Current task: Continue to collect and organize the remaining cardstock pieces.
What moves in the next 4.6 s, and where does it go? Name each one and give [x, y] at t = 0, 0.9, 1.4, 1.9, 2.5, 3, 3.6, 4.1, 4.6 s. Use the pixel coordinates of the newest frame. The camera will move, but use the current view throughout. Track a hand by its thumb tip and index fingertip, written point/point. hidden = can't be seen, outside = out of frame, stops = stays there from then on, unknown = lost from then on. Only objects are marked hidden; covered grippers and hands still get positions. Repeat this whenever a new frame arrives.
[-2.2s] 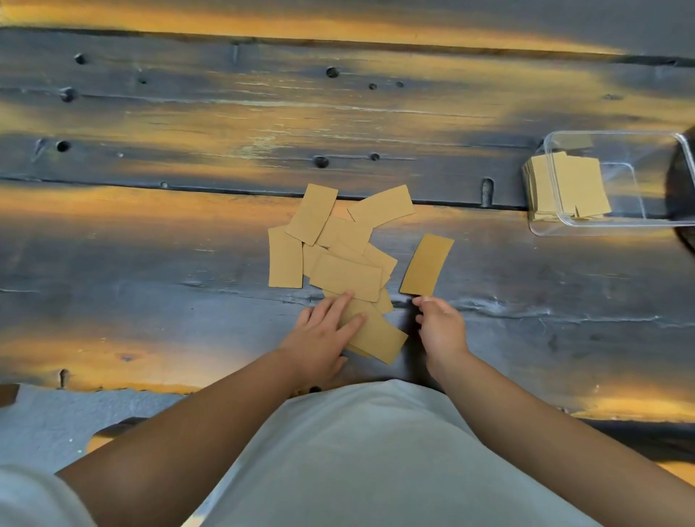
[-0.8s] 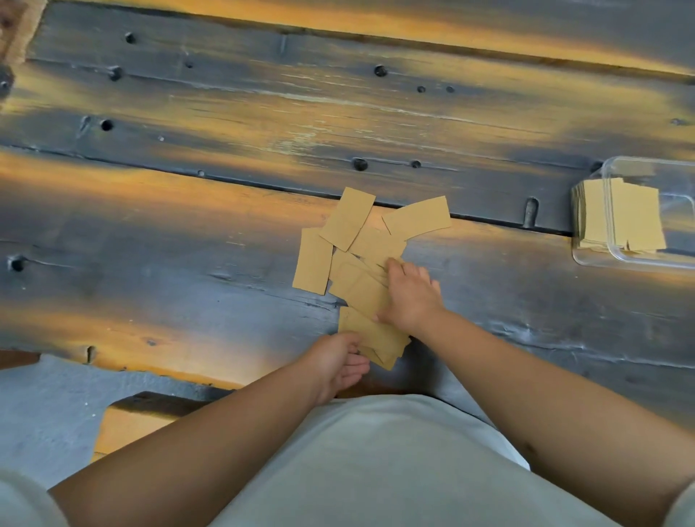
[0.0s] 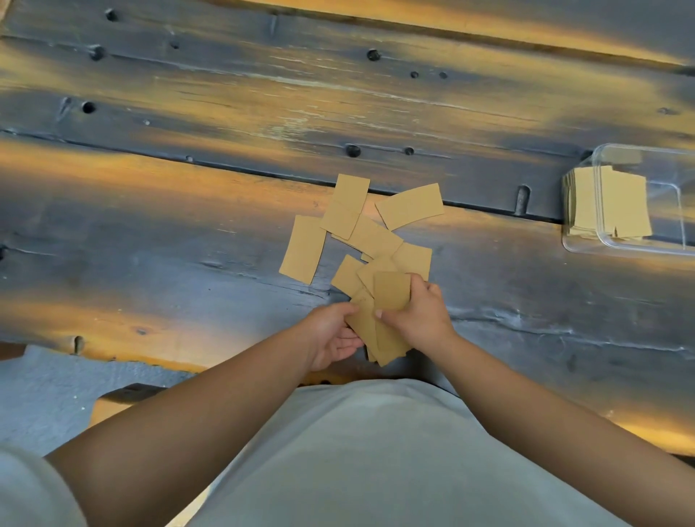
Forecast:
bunch of tan cardstock pieces: [382, 313] [381, 302] [381, 301] [384, 306] [384, 304] [383, 301] [404, 292] [372, 295] [397, 291]
left hand: [360, 307]/[362, 322] [360, 303]/[362, 304] [358, 293]/[357, 298] [362, 297]/[361, 298] [368, 306]/[366, 299] [368, 304]/[350, 295] [370, 330]/[368, 288] [358, 336]/[361, 310] [349, 338]/[352, 300]
right hand: [374, 309]/[399, 283] [374, 319]/[408, 273] [376, 310]/[405, 291] [379, 316]/[389, 300] [380, 310]/[386, 289] [382, 302]/[394, 277] [412, 282]/[404, 270] [368, 302]/[393, 264] [406, 304]/[407, 285]

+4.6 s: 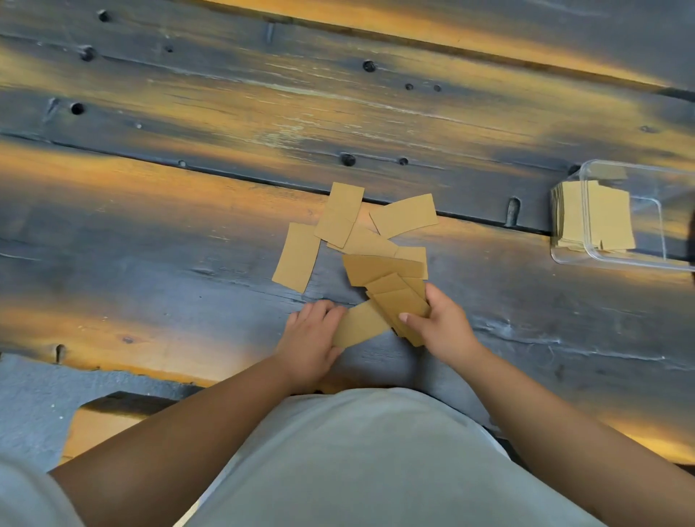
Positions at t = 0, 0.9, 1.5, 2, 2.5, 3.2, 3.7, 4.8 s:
bunch of tan cardstock pieces: [391, 301] [388, 331] [387, 307] [363, 310] [386, 312] [378, 304] [382, 303] [397, 326]
left hand: [342, 347]/[346, 309] [357, 331]/[349, 297] [335, 305]/[345, 292] [367, 323]/[367, 270] [360, 316]/[369, 292] [371, 317]/[362, 271] [356, 284]/[363, 270] [387, 332]/[390, 314]
right hand: [400, 314]/[400, 295] [396, 345]/[397, 329] [424, 322]/[418, 305] [384, 316]/[382, 302] [392, 323]/[401, 306] [406, 292]/[392, 301] [407, 286]/[391, 294] [403, 341]/[417, 323]

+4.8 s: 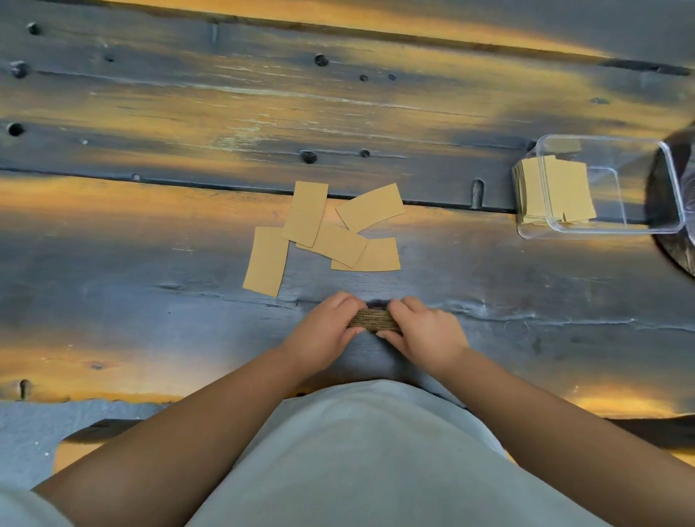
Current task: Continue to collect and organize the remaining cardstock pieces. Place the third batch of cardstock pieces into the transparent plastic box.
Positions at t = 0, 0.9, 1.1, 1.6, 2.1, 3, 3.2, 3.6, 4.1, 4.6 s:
bunch of tan cardstock pieces: [374, 319] [401, 332] [452, 329] [663, 184] [600, 184] [583, 190] [583, 190] [584, 188] [586, 188] [591, 188]
left hand: [363, 326]/[366, 308] [392, 336]/[386, 320] [450, 330]/[446, 313] [607, 218]/[599, 184] [596, 214]/[589, 186] [571, 225]/[580, 175] [565, 221]/[564, 179] [573, 227]/[598, 191] [581, 225]/[587, 178] [603, 211]/[594, 164]
right hand: [381, 333]/[393, 314] [408, 345]/[419, 327] [462, 343]/[469, 319] [674, 202]/[688, 195] [618, 192]/[615, 191] [602, 195]/[609, 188] [604, 196]/[607, 189] [591, 199]/[603, 188] [608, 209]/[619, 167] [608, 222]/[623, 166]

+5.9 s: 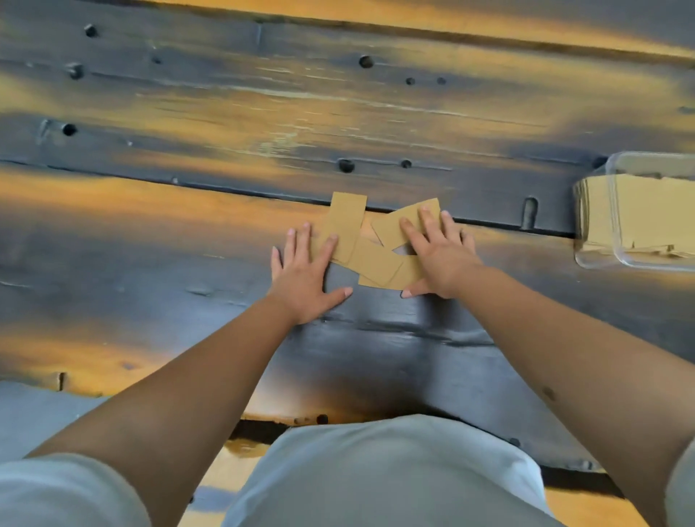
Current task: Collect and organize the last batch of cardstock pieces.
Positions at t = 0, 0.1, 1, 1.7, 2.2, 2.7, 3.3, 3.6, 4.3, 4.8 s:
smaller bunch of tan cardstock pieces: [366, 251] [370, 248] [376, 253] [365, 271] [359, 270] [355, 277] [363, 288] [400, 303] [377, 273] [376, 269]
left hand: [351, 288]/[333, 235] [353, 288]/[339, 238] [389, 270]/[365, 230] [364, 340]/[371, 290] [361, 348]/[365, 290] [350, 333]/[351, 282] [327, 314]/[346, 292] [342, 275]/[346, 239] [358, 289]/[354, 261] [357, 279]/[354, 261]
right hand: [400, 295]/[406, 217] [398, 290]/[406, 214] [381, 297]/[405, 237] [372, 275]/[400, 253] [361, 283]/[378, 268] [348, 287]/[346, 281] [360, 308]/[366, 290] [400, 315]/[404, 296] [372, 283]/[381, 264] [369, 283]/[369, 267]

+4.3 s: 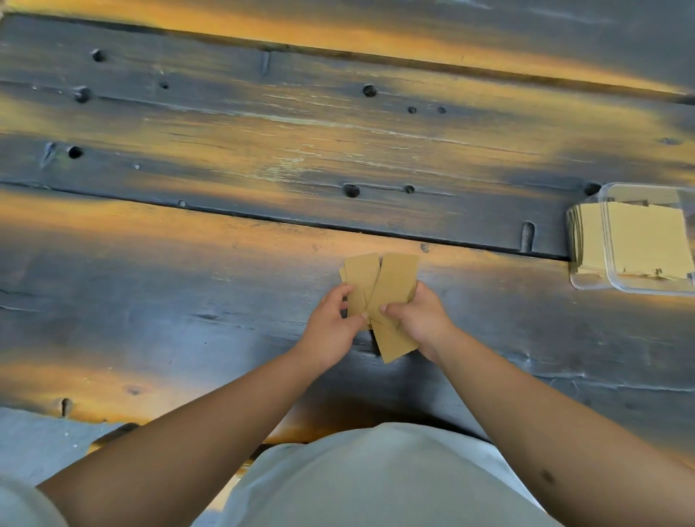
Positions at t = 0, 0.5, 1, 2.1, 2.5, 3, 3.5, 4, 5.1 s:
smaller bunch of tan cardstock pieces: [384, 298] [383, 294] [391, 277] [389, 282] [391, 285] [376, 305] [378, 290] [400, 288] [383, 278]
left hand: [365, 313]/[362, 285] [365, 304]/[361, 285] [396, 285]/[396, 227] [384, 276]/[373, 251] [386, 285]/[379, 256] [363, 310]/[370, 272] [368, 294]/[366, 282] [380, 281]/[376, 274] [360, 257]/[358, 239]
right hand: [379, 306]/[387, 287] [376, 306]/[375, 291] [420, 286]/[407, 267] [410, 285]/[390, 253] [404, 282]/[398, 257] [388, 319]/[385, 281] [400, 300]/[388, 275] [428, 276]/[455, 257] [406, 271]/[401, 262]

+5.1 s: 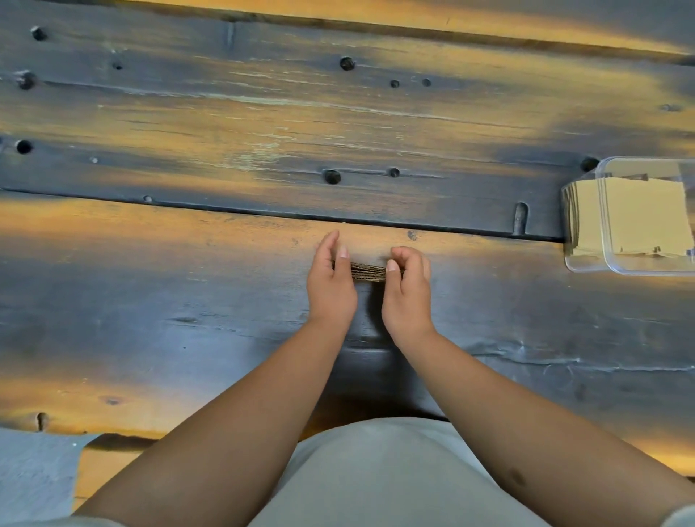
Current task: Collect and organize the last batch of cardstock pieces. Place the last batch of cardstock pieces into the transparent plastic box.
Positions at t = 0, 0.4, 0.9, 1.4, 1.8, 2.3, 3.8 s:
smaller bunch of tan cardstock pieces: [368, 272] [367, 271] [414, 265] [615, 303] outside [613, 210] [603, 209]
left hand: [342, 250]/[340, 230] [345, 251]/[359, 242] [410, 258]/[385, 222] [631, 279]/[631, 270] [693, 266]/[660, 225] [626, 300]/[616, 242] [613, 307]/[627, 244]
right hand: [392, 263]/[386, 254] [390, 276]/[387, 265] [416, 291]/[431, 283] [628, 308]/[626, 305] outside [616, 211]/[643, 218] [598, 250]/[605, 194]

